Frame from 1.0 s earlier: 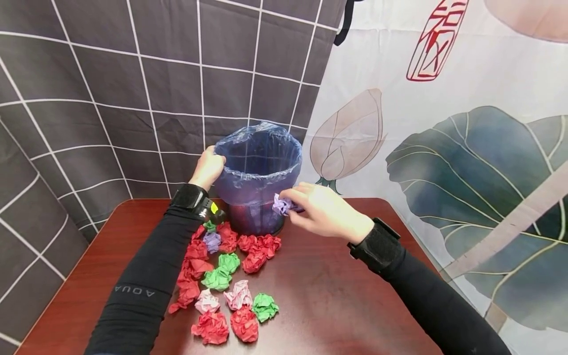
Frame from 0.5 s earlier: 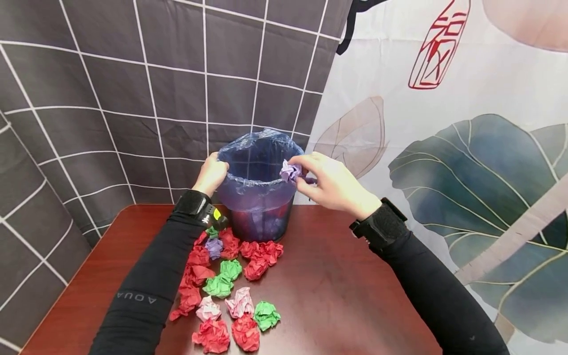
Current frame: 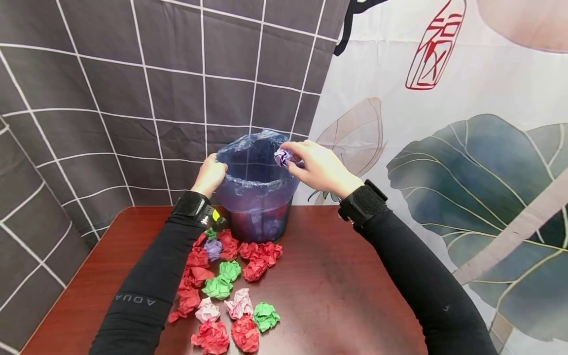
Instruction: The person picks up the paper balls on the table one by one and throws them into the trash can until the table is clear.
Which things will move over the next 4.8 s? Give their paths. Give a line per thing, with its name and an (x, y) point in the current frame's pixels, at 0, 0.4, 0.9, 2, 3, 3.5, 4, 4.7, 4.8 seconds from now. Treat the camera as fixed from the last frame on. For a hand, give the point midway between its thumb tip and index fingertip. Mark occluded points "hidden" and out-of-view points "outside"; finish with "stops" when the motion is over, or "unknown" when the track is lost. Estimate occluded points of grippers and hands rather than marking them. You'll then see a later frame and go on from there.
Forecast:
green paper ball: (265, 317) (265, 317) (265, 317) (265, 317) (265, 317) (265, 317) (267, 313) (276, 311) (277, 307)
right hand: (289, 155) (288, 156) (296, 166) (293, 238) (273, 304) (267, 313) (269, 312) (280, 310) (282, 307)

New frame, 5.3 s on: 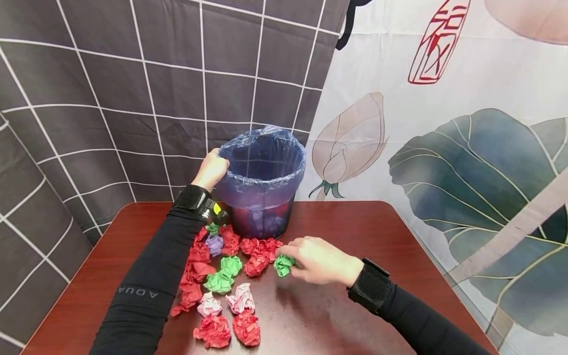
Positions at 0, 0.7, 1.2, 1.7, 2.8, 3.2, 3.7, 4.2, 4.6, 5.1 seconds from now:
green paper ball: (284, 264) (291, 206) (292, 161) (290, 161) (256, 219) stops
right hand: (288, 263) (295, 201) (297, 159) (296, 158) (303, 176) (296, 212) (278, 263) (264, 301) (252, 336) (250, 348)

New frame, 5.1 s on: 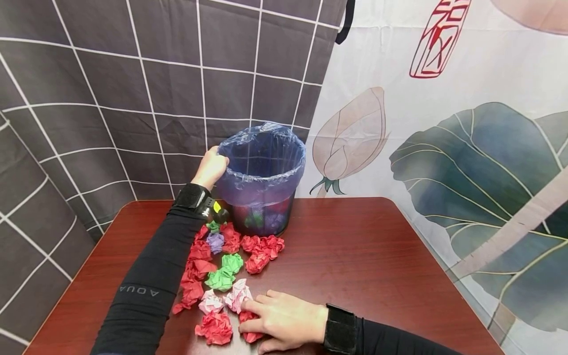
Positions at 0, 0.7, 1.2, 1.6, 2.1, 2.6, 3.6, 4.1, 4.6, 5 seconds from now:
red paper ball: (250, 326) (255, 317) (261, 306) (265, 293) (270, 262) (271, 202) (282, 159) hidden hidden hidden
right hand: (251, 345) (256, 329) (261, 318) (264, 303) (267, 270) (272, 202) (283, 156) (289, 160) (296, 188) (285, 223)

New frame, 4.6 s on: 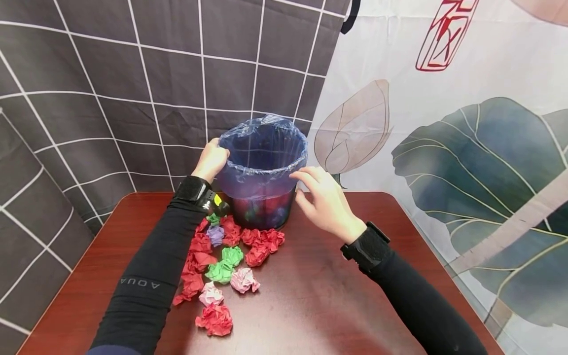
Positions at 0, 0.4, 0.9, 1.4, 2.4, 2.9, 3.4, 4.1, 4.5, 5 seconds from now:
red paper ball: (257, 254) (257, 254) (257, 254) (257, 261) (260, 266) (267, 266) (271, 242) (278, 195) (284, 157) (283, 155)
right hand: (298, 183) (287, 218) (267, 253) (258, 270) (258, 272) (263, 269) (272, 245) (279, 195) (282, 155) (284, 151)

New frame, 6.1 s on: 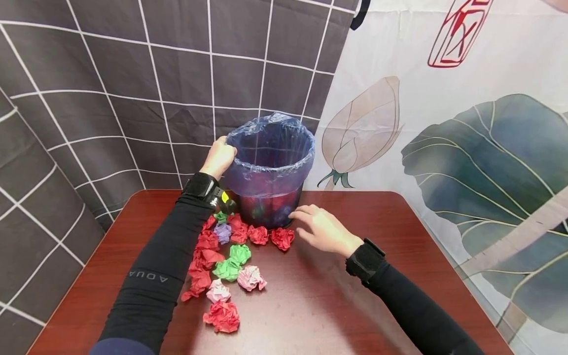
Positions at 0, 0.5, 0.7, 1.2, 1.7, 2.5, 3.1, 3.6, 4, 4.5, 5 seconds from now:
red paper ball: (282, 238) (281, 240) (281, 240) (285, 247) (288, 254) (284, 220) (290, 158) (289, 160) hidden hidden hidden
right hand: (297, 224) (284, 244) (284, 247) (293, 256) (298, 259) (300, 227) (302, 163) (296, 150) (297, 164) (276, 222) (259, 269)

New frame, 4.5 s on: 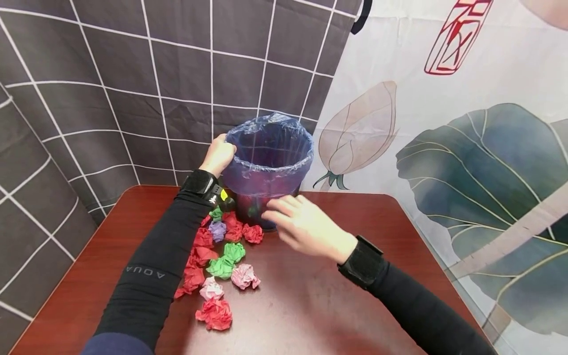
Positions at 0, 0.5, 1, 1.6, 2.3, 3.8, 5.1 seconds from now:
pink paper ball: (245, 277) (245, 277) (244, 279) (254, 285) (263, 257) hidden hidden
right hand: (274, 221) (255, 268) (245, 292) (254, 291) (263, 261) (288, 157) (235, 312)

